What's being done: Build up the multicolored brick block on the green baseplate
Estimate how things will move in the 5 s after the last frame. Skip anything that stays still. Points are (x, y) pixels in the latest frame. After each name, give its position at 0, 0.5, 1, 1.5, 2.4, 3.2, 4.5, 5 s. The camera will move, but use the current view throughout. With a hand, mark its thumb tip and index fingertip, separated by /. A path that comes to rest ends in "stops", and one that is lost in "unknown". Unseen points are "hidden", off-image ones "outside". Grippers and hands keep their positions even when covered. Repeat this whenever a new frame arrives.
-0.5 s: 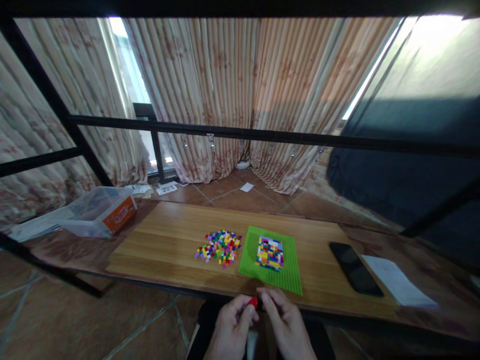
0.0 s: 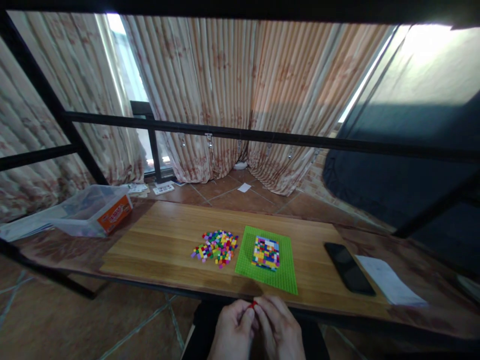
small red brick: (253, 304) (274, 264) (276, 263) (275, 262) hidden hidden hidden hidden
small red brick: hidden (242, 298) (243, 303) (247, 292) (271, 257) (273, 256) hidden hidden
left hand: (258, 305)/(260, 320) (244, 298)/(247, 304) (244, 307)/(246, 305) (248, 294)/(247, 295) (269, 261)/(272, 259) (270, 262)/(277, 261) (215, 273)/(221, 266) (222, 265)/(224, 265)
right hand: (260, 309)/(253, 301) (277, 265)/(274, 265) (277, 262)/(274, 264) (278, 268)/(271, 263) (296, 275)/(288, 269) (296, 276)/(288, 268) (285, 262)/(283, 254) (286, 263)/(284, 257)

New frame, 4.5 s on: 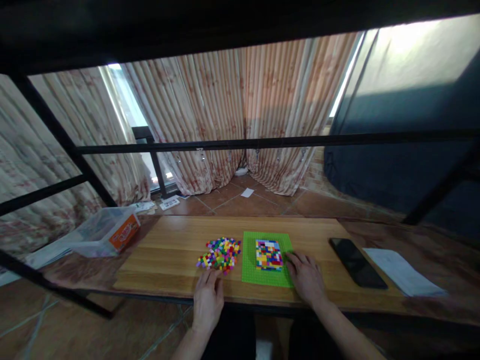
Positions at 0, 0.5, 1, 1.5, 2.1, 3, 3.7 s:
left hand: (220, 280)/(225, 273) (226, 272)/(229, 272) (220, 266)/(224, 265) (226, 252)/(230, 252) (236, 252)/(240, 252) (270, 262)/(272, 264) (270, 265)/(273, 268)

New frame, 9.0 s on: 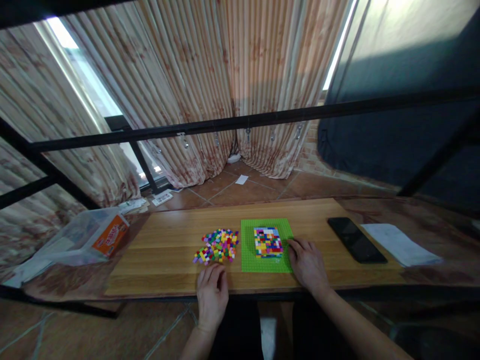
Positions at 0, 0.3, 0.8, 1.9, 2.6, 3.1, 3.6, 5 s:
left hand: (224, 274)/(226, 269) (229, 265)/(232, 259) (230, 262)/(233, 264) (225, 262)/(230, 259) (260, 252)/(267, 247) (262, 249)/(267, 236) (264, 251)/(269, 241) (229, 258)/(234, 256)

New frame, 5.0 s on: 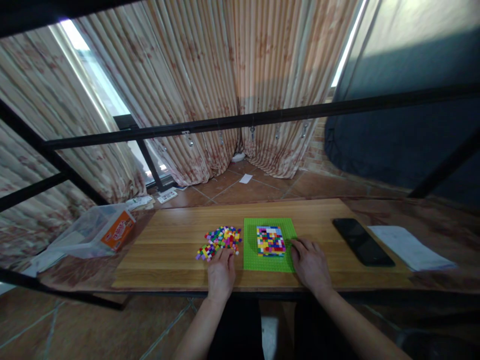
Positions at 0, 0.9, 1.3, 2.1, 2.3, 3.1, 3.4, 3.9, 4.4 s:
small pink brick: hidden hidden hidden hidden hidden hidden (253, 251) (260, 245) (261, 246)
left hand: (231, 255)/(236, 254) (264, 250)/(270, 243) (264, 250)/(269, 238) (258, 252)/(261, 240) (233, 259)/(236, 248) (236, 254)/(239, 256) (249, 254)/(254, 254) (261, 249)/(265, 249) (261, 248)/(265, 250)

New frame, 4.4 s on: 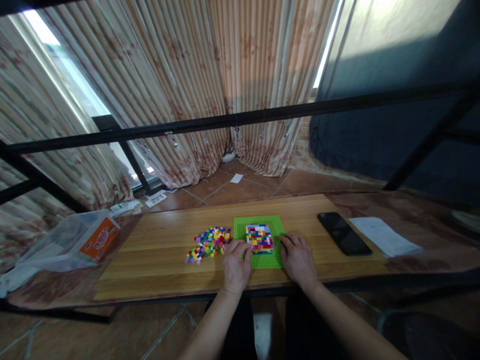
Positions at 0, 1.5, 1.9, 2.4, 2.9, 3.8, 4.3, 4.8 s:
left hand: (251, 247)/(254, 248) (222, 257)/(226, 253) (223, 257)/(227, 256) (244, 252)/(250, 248) (246, 250)/(249, 241) (245, 247)/(245, 242) (246, 247)/(246, 243) (249, 258)/(245, 243)

